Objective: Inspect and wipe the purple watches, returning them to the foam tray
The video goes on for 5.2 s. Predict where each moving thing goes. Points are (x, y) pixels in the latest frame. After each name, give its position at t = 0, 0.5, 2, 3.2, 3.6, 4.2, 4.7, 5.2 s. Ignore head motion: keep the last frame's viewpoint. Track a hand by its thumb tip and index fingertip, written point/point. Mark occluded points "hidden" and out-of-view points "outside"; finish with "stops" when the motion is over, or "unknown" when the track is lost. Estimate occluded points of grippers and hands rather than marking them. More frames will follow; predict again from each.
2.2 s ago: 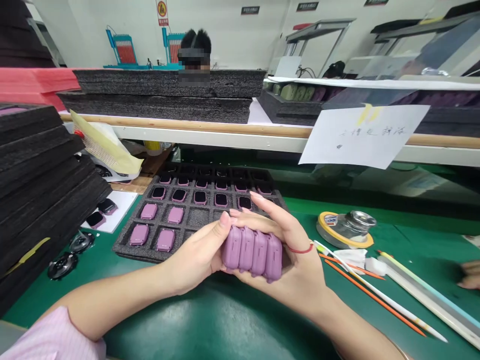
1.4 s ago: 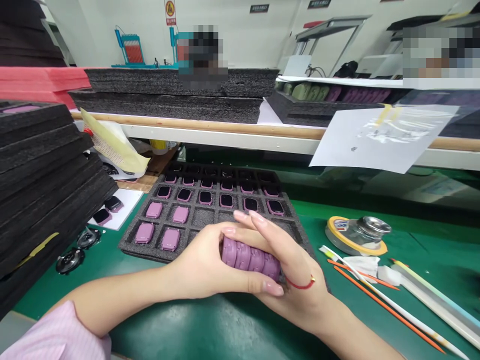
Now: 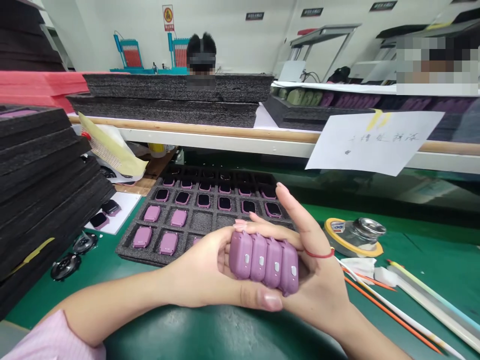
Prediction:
purple smartwatch: (289, 269) (282, 263) (287, 265) (289, 264) (281, 268) (267, 271) (266, 264) (268, 269)
purple smartwatch: (273, 263) (266, 260) (272, 260) (273, 261) (265, 263) (253, 266) (252, 262) (256, 266)
purple smartwatch: (258, 258) (252, 257) (257, 255) (259, 256) (250, 254) (239, 261) (238, 262) (243, 267)
purple smartwatch: (241, 254) (235, 255) (241, 252) (243, 248) (237, 249) (226, 256) (224, 262) (229, 268)
left hand: (286, 294)/(286, 252) (277, 303)/(276, 246) (289, 309)/(266, 234) (265, 263)/(270, 237) (266, 265)/(261, 233) (286, 307)/(265, 239) (273, 291)/(261, 240) (267, 284)/(264, 243)
right hand: (236, 274)/(280, 191) (240, 282)/(275, 193) (235, 273)/(273, 194) (243, 267)/(274, 193) (238, 266)/(267, 199) (232, 273)/(263, 211) (302, 222)/(263, 190) (259, 261)/(233, 207)

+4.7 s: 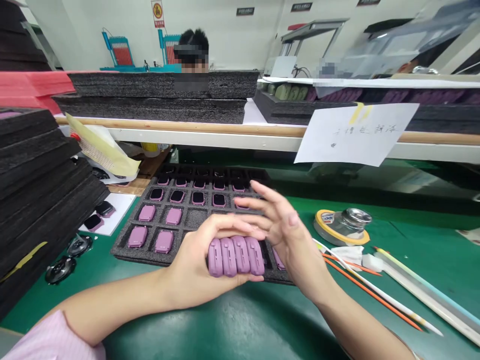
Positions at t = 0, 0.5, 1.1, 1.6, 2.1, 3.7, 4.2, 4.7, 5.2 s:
purple smartwatch: (255, 256) (258, 261) (260, 260) (259, 261) (271, 260) (252, 239) (238, 240) stops
purple smartwatch: (241, 255) (246, 259) (247, 258) (246, 261) (256, 257) (243, 248) (222, 245) stops
purple smartwatch: (229, 256) (234, 261) (234, 263) (233, 263) (243, 255) (237, 253) (214, 249) stops
purple smartwatch: (215, 257) (221, 262) (221, 266) (220, 266) (230, 257) (232, 256) (206, 252) (207, 248) (205, 247)
clear protective film: hidden hidden hidden hidden hidden hidden (242, 202) (226, 211) (225, 212)
left hand: (262, 282)/(249, 233) (258, 276)/(254, 237) (258, 279)/(264, 240) (257, 278)/(262, 243) (255, 279)/(249, 212) unknown
right hand: (287, 214)/(253, 185) (247, 253)/(225, 204) (239, 261)/(226, 231) (240, 263)/(226, 229) (227, 276)/(247, 187) (251, 262)/(258, 254) (234, 265)/(245, 219) (231, 258)/(235, 219) (230, 259)/(235, 218)

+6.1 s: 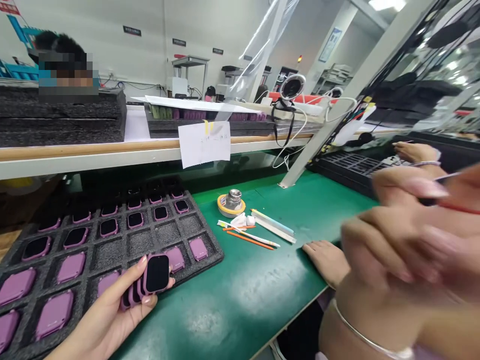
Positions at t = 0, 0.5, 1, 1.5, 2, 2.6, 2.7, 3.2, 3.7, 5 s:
purple smartwatch: (157, 273) (147, 272) (140, 271) (130, 271) (127, 273) (129, 274) (129, 274) (130, 274) (133, 273) (187, 229)
purple smartwatch: (142, 283) (130, 285) (123, 284) (114, 288) (105, 290) (108, 289) (107, 289) (109, 288) (119, 284) (125, 267)
purple smartwatch: (133, 291) (122, 294) (114, 292) (105, 298) (96, 299) (99, 298) (98, 298) (100, 297) (109, 295) (114, 285)
purple smartwatch: (125, 297) (113, 302) (104, 301) (97, 306) (86, 308) (89, 306) (88, 306) (88, 306) (97, 305) (106, 296)
clear protective film: (165, 254) (170, 258) (146, 244) (117, 227) (114, 238) (132, 216) (155, 219) (151, 238) (128, 276) hidden
left hand: (153, 263)/(157, 261) (146, 263)/(150, 255) (129, 254)/(145, 254) (116, 256)/(143, 259) (102, 259)/(143, 262) (106, 261)/(138, 251) (105, 261)/(138, 251) (108, 262)/(138, 251) (111, 264)/(138, 253) (122, 245)/(139, 247)
right hand: (334, 209)/(387, 169) (172, 267)/(174, 254) (137, 239)/(137, 233) (126, 301)/(99, 282) (123, 300)/(113, 249) (152, 240)/(144, 209) (161, 223)/(159, 207) (156, 227)/(149, 225) (140, 270)/(127, 257) (190, 226)/(184, 216)

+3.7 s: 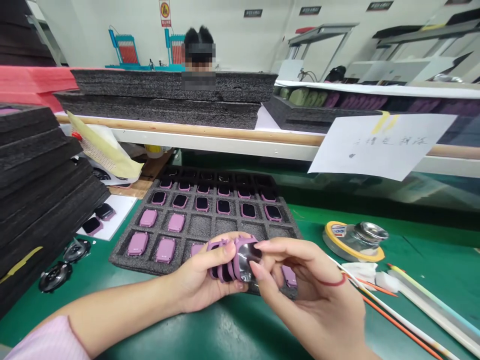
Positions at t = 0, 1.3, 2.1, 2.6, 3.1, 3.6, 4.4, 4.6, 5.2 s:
purple smartwatch: (248, 260) (283, 236) hidden hidden hidden hidden (278, 242) stops
purple smartwatch: (233, 262) (229, 245) (236, 257) (240, 262) (239, 264) (238, 266) (237, 263) (239, 264) (242, 265)
purple smartwatch: (223, 266) (218, 255) (220, 262) (222, 265) stops
clear protective film: hidden hidden hidden (238, 218) (242, 212) (233, 221) (237, 267) hidden hidden
left hand: (236, 242)/(247, 239) (231, 224)/(242, 233) (234, 222)/(248, 254) (231, 225)/(252, 251) (229, 226)/(252, 252) (230, 228)/(253, 256) (231, 226)/(252, 252) (236, 233)/(249, 259) (235, 229)/(250, 267)
right hand: (256, 261)/(258, 245) (291, 236)/(283, 219) (241, 256)/(246, 263) (229, 285)/(234, 234) (233, 288)/(239, 233) (232, 291)/(237, 240) (279, 302)/(244, 285) (238, 287)/(236, 260) (236, 280)/(239, 241)

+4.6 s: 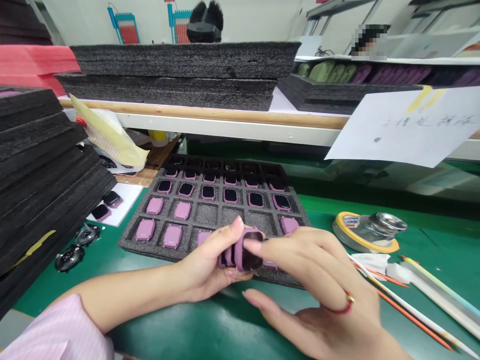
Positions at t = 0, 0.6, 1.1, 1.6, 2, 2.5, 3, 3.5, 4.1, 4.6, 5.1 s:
purple smartwatch: (250, 250) (254, 251) (266, 222) stops
purple smartwatch: (231, 254) (232, 252) (234, 237) (246, 242) (248, 245) (247, 248) (247, 247) (246, 249) (252, 250) (229, 216) (229, 216)
purple smartwatch: (223, 258) (221, 255) (221, 249) (223, 249) (223, 252) (222, 255) (222, 255) (225, 258) (226, 256) (246, 285) (246, 242)
clear protective film: hidden hidden hidden hidden (273, 207) (282, 213) (292, 219) hidden hidden hidden hidden
left hand: (248, 219)/(259, 246) (246, 215)/(259, 253) (241, 205)/(251, 228) (243, 207)/(256, 237) (241, 208)/(269, 237) (241, 209)/(269, 244) (241, 208)/(270, 239) (248, 216)/(259, 253) (250, 215)/(263, 250) (262, 232)/(268, 306) (243, 206)/(266, 226)
right hand: (247, 272)/(247, 246) (245, 265)/(250, 227) (264, 221)/(261, 205) (241, 254)/(250, 254) (279, 242)/(293, 222) (236, 266)/(245, 224) (297, 250)/(311, 228) (247, 273)/(240, 248) (247, 257)/(253, 222) (236, 212)/(231, 198) (244, 256)/(254, 259)

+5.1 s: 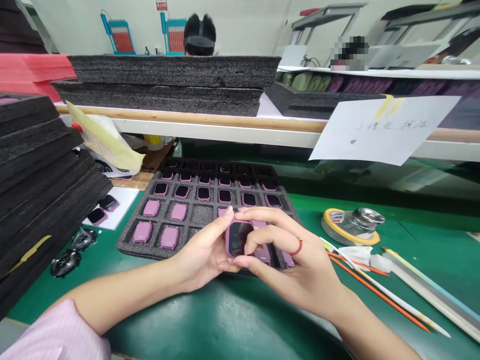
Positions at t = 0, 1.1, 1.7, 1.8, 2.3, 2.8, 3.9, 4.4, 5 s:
purple smartwatch: (240, 239) (241, 244) (242, 243) (242, 243) (241, 250) (246, 199) (202, 213) stops
purple smartwatch: (203, 193) (203, 193) (203, 193) (203, 193) (203, 193) (203, 193) (203, 193) (224, 187) (229, 189)
purple smartwatch: (225, 196) (225, 196) (225, 196) (225, 196) (225, 196) (225, 196) (225, 196) (230, 193) (235, 196)
purple smartwatch: (249, 199) (249, 199) (249, 199) (249, 199) (249, 199) (249, 199) (249, 199) (273, 196) (280, 198)
purple smartwatch: (273, 201) (273, 201) (273, 201) (273, 201) (273, 201) hidden (253, 190) (270, 191) (278, 191)
left hand: (236, 204)/(257, 223) (238, 205)/(262, 239) (237, 205)/(261, 237) (237, 204)/(262, 240) (237, 209)/(253, 242) (263, 244)/(253, 263) (210, 189)/(205, 182) (231, 190)/(224, 187) (233, 194)/(229, 188)
right hand: (238, 251)/(246, 253) (232, 262)/(238, 220) (285, 264)/(269, 248) (297, 277)/(264, 255) (232, 264)/(238, 227) (233, 210)/(236, 194) (250, 196)/(249, 188) (263, 198)/(264, 191) (268, 193)/(269, 185)

